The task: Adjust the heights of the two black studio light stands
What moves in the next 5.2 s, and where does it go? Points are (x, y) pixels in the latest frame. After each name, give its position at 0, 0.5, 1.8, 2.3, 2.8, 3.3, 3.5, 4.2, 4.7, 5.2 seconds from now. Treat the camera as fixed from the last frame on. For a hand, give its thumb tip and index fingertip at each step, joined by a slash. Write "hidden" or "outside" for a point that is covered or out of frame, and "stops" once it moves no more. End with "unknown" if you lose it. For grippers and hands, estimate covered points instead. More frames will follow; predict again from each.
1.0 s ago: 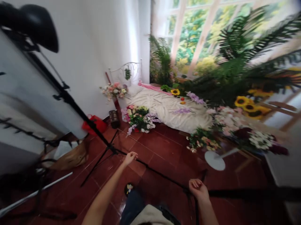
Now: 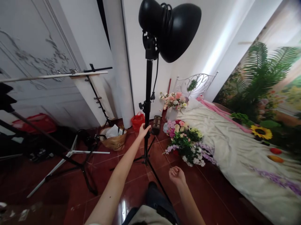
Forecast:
black light stand with dome reflector lamp: (148, 101) (147, 98) (146, 102) (146, 101) (146, 100) (146, 101) (146, 102) (147, 99) (148, 87) (148, 108)
left hand: (151, 125)/(148, 125) (152, 126)/(150, 129) (150, 126)/(150, 129) (151, 126)/(150, 129) (151, 126)/(149, 129) (151, 126)/(150, 129) (150, 126)/(149, 129) (151, 126)/(149, 129) (151, 131)/(149, 130) (150, 133)/(148, 130)
right hand: (175, 167)/(179, 172) (156, 135)/(157, 133) (154, 135)/(153, 131) (153, 130)/(151, 129) (151, 131)/(150, 128) unknown

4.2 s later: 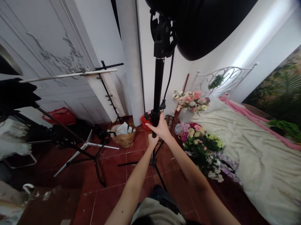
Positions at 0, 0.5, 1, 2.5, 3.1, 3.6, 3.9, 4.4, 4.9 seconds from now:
black light stand with dome reflector lamp: (157, 104) (159, 90) (157, 114) (157, 119) (157, 119) (157, 119) stops
left hand: (159, 135)/(157, 138) (159, 141)/(157, 139) stops
right hand: (149, 124)/(157, 111) (148, 107)/(157, 95) (150, 133)/(154, 126) (161, 137)/(162, 134) (161, 138)/(162, 138) (161, 142)/(161, 139) (162, 144)/(161, 138) (161, 139)/(161, 143) (161, 140)/(160, 146)

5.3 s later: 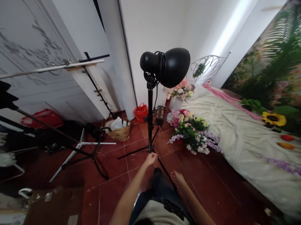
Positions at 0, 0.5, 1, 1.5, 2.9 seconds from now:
left hand: (158, 154)/(157, 156) (176, 188)/(176, 191) outside unknown
right hand: (172, 171)/(172, 174) (181, 189)/(180, 194) outside unknown

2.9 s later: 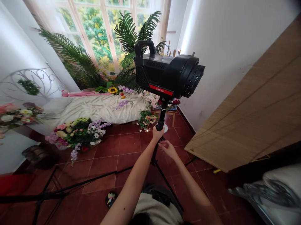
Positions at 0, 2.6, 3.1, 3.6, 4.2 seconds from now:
black light stand with boxy ZHEYU LED head: (163, 114) (170, 82) (168, 94) stops
right hand: (160, 143)/(162, 142) (158, 99)/(165, 90) (155, 111)/(162, 104) (165, 144)/(163, 141) (165, 143)/(167, 137)

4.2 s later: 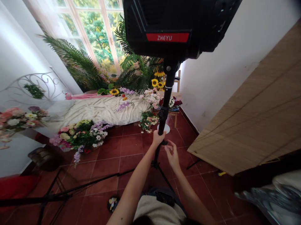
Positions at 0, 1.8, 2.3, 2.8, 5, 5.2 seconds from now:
black light stand with dome reflector lamp: (24, 201) (24, 201) (24, 201) (24, 201) (24, 201) outside
left hand: (166, 131)/(164, 136) (166, 132)/(163, 136) (167, 131)/(164, 135) (166, 131)/(164, 135) outside outside

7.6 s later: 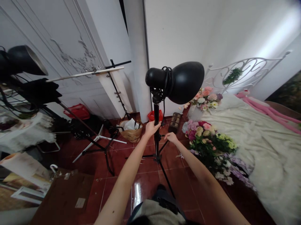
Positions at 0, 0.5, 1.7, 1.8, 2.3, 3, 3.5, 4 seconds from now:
black light stand with dome reflector lamp: (157, 113) (157, 113) (157, 97) (157, 94) (157, 95) (157, 96) stops
left hand: (161, 122)/(160, 127) (161, 122)/(160, 126) (161, 132)/(160, 134) stops
right hand: (165, 138)/(164, 138) (164, 114)/(165, 112) (150, 115)/(153, 111) (149, 110)/(153, 106) (150, 111)/(153, 105) (165, 135)/(164, 134) (164, 131)/(163, 132) (164, 137)/(163, 133)

